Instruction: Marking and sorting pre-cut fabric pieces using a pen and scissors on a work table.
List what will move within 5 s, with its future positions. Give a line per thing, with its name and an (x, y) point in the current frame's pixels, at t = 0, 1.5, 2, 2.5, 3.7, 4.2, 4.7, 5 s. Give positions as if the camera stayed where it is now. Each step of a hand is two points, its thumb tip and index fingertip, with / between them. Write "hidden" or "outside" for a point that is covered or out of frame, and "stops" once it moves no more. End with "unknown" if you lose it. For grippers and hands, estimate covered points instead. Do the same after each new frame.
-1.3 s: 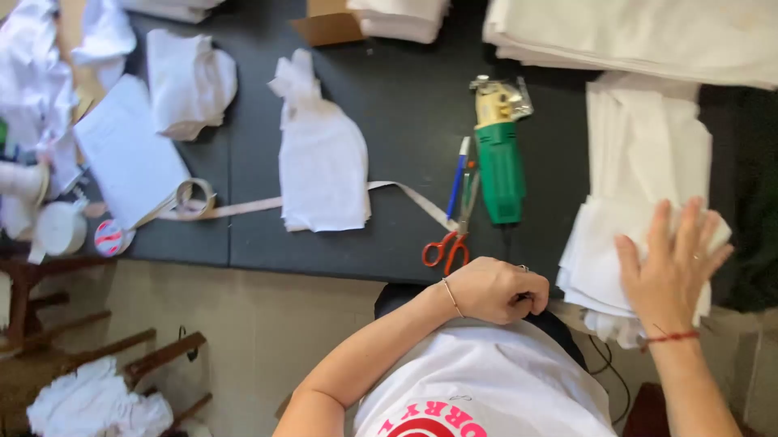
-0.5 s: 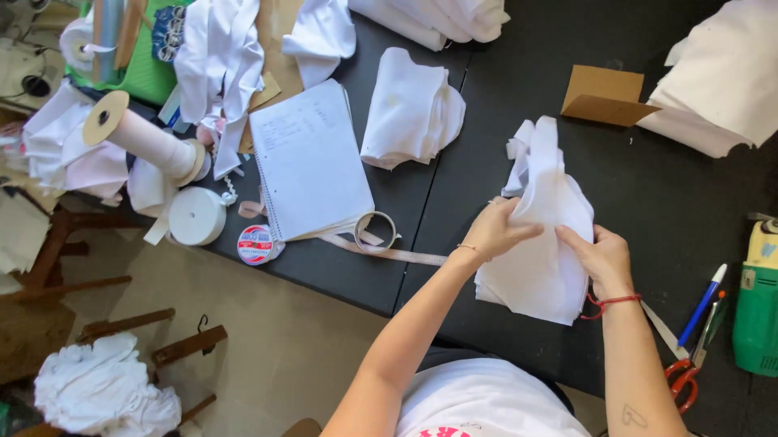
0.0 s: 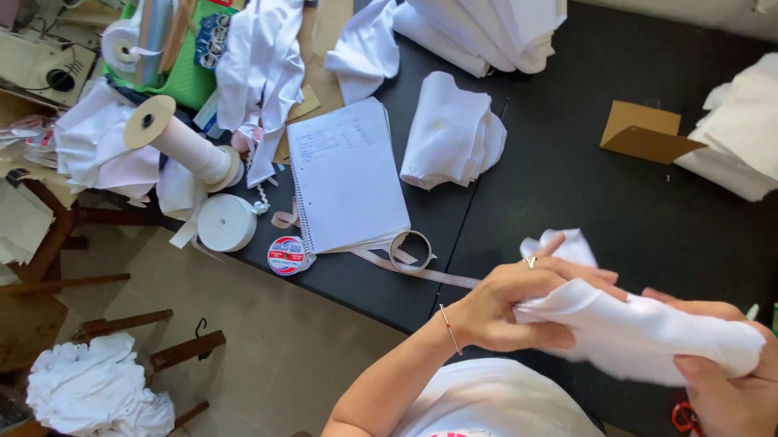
stack of white fabric cutouts: (638, 330) outside outside outside stops
folded white fabric bundle: hidden hidden hidden hidden hidden hidden (700, 32) (671, 76)
left hand: (570, 336)/(566, 323) (648, 239)/(626, 195) (559, 232)/(553, 209) (443, 138)/(441, 117) unknown
right hand: (676, 349)/(663, 313) outside unknown

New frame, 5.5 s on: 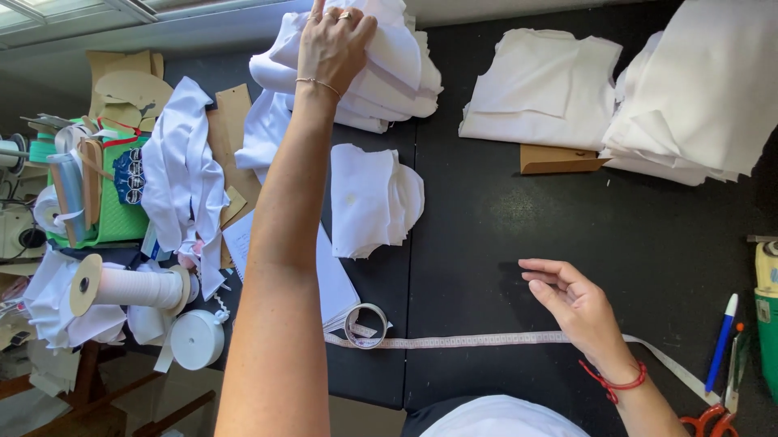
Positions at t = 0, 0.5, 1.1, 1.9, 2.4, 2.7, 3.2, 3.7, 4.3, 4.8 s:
stack of rounded white pocket pieces: (371, 30) (553, 312) (532, 326) (527, 319) (538, 348) (533, 354) (566, 366) (517, 319) (521, 317) (521, 324)
left hand: (357, 26)/(364, 25) (526, 345)/(549, 347) (511, 344)/(488, 302) (514, 336)/(489, 301) (501, 392)/(503, 315) (495, 387)/(508, 365) (505, 363)/(489, 355) (472, 316)/(469, 303) (493, 270)/(484, 261) (520, 276)/(498, 276)
right hand: (533, 285)/(524, 268) (583, 289)/(558, 279) (560, 328)/(565, 314) (534, 337)/(561, 312) (548, 398)/(557, 396) (543, 413)/(547, 410) (587, 319)/(596, 270) (558, 311)/(561, 296) (542, 339)/(566, 332) (555, 337)/(555, 331)

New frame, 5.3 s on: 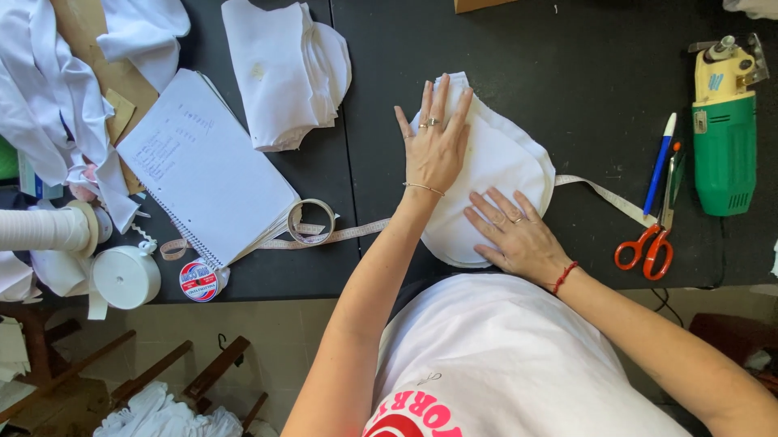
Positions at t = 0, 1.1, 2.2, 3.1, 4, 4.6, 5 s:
stack of rounded white pocket pieces: (486, 170) (484, 177) (486, 179) (484, 177) (426, 123) (457, 197) (459, 193)
blue pen with white cap: (660, 164) (660, 164) (660, 164) (660, 164) (660, 164) (660, 164) (678, 152)
left hand: (464, 123)/(470, 90) (501, 211)/(497, 168) (500, 212)/(498, 167) (495, 207)/(493, 168) (457, 210)/(448, 158) (488, 183)/(497, 144) (515, 163)/(515, 112)
right hand: (474, 246)/(465, 210) (539, 192)/(558, 178) (537, 193)/(547, 191) (551, 193)/(567, 168) (557, 179)/(529, 176) (601, 160)/(601, 152) (646, 166)/(662, 157)

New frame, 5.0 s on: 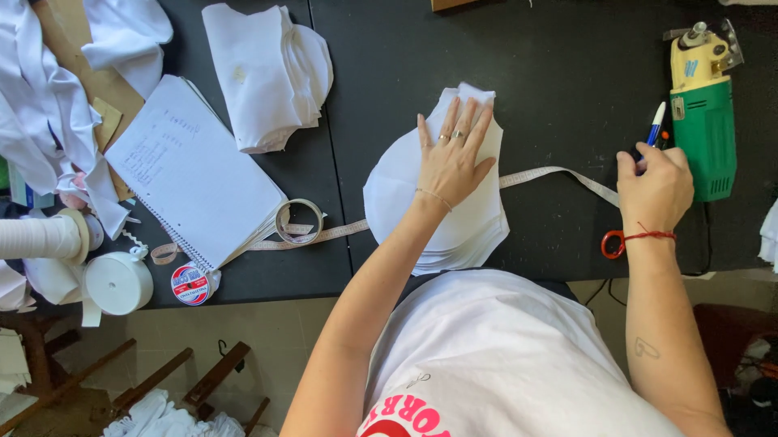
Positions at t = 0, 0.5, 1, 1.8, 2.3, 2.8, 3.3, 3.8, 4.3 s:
blue pen with white cap: (652, 140) (645, 139) (618, 138) (606, 252) (579, 225) (588, 224) (589, 219) (511, 288) (502, 283)
roll of masking tape: (299, 221) (299, 221) (292, 222) (478, 250) (481, 254) (485, 254) (486, 254) (452, 222) (414, 218)
left hand: (495, 157)/(490, 106) (504, 177)/(499, 136) (349, 224)/(345, 205) (471, 256)/(464, 268) (475, 261)/(471, 274) (475, 262)/(474, 273) (478, 259)/(474, 272) (461, 240)/(461, 242) (420, 208)/(422, 205)
right hand: (625, 155)/(640, 146) (638, 159)/(649, 150) (632, 152)/(630, 149) (497, 234)/(529, 248) (495, 212)/(508, 249) (505, 207)/(510, 245) (508, 205)/(512, 238) (470, 228)/(468, 222) (462, 224)/(464, 225)

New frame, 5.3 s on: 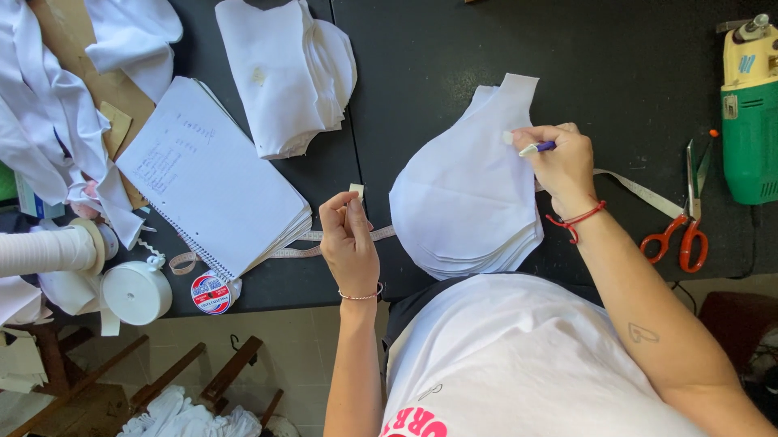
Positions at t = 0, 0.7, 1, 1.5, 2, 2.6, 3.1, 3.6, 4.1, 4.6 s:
blue pen with white cap: (539, 147) (522, 144) (559, 104) (515, 90) (528, 91) (539, 93) (682, 277) outside outside outside
roll of masking tape: (356, 200) (360, 206) (369, 204) (378, 205) (364, 223) (369, 225) (373, 222) (456, 229) (431, 265) (439, 270)
single white pocket piece: (468, 180) (468, 180) (469, 182) (469, 179) (472, 178) (471, 184) (478, 241) (638, 253) outside outside
small masking tape label: (508, 137) (503, 137) hidden hidden hidden hidden hidden hidden outside hidden
left hand: (352, 206)/(354, 196) (357, 211)/(359, 202) (369, 208)/(372, 200) (379, 209)/(379, 203) (364, 227)/(364, 220) (368, 231)/(367, 221) (372, 230)/(373, 222) (500, 243)/(460, 226) (444, 261)/(429, 256) (452, 267)/(437, 262)
right hand: (509, 137)/(516, 137) (500, 134)/(509, 132) (520, 94)/(531, 94) (504, 100)/(534, 80) (523, 82)/(530, 77) (526, 86)/(533, 87) (572, 239)/(572, 233) (705, 322)/(704, 323) outside outside

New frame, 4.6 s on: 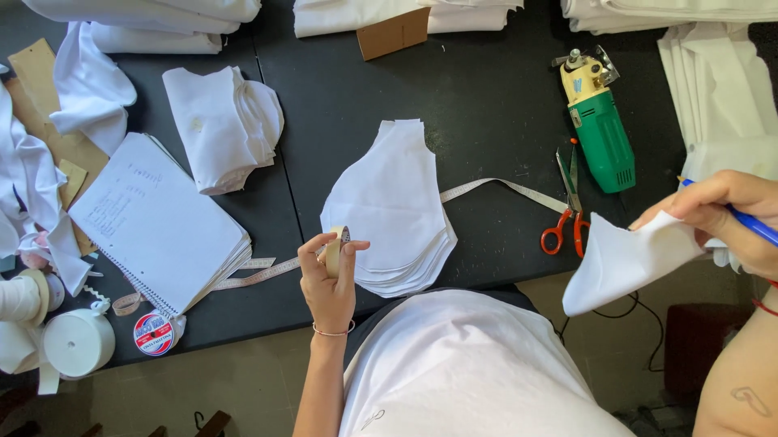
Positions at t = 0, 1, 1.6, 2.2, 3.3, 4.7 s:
blue pen with white cap: (744, 218) (741, 316) (672, 179) (593, 162) (437, 152) (292, 233)
roll of masking tape: (337, 250) (528, 230) (461, 222) (339, 247) (289, 225) (199, 302)
single white pocket piece: (622, 257) (601, 285) (559, 241) (524, 202) stops
single white pocket piece: hidden hidden hidden (381, 198) (373, 204) (248, 266)
left hand: (348, 246)/(335, 243) (552, 275)/(551, 254) (489, 233)/(474, 218) (348, 235)/(343, 237) (327, 215)/(303, 204) (209, 292)/(199, 302)
right hand: (689, 209)/(671, 218) (657, 286)/(637, 298) (617, 157)/(616, 154) (569, 141)/(546, 166) (426, 161)/(430, 158) (303, 255)/(313, 246)

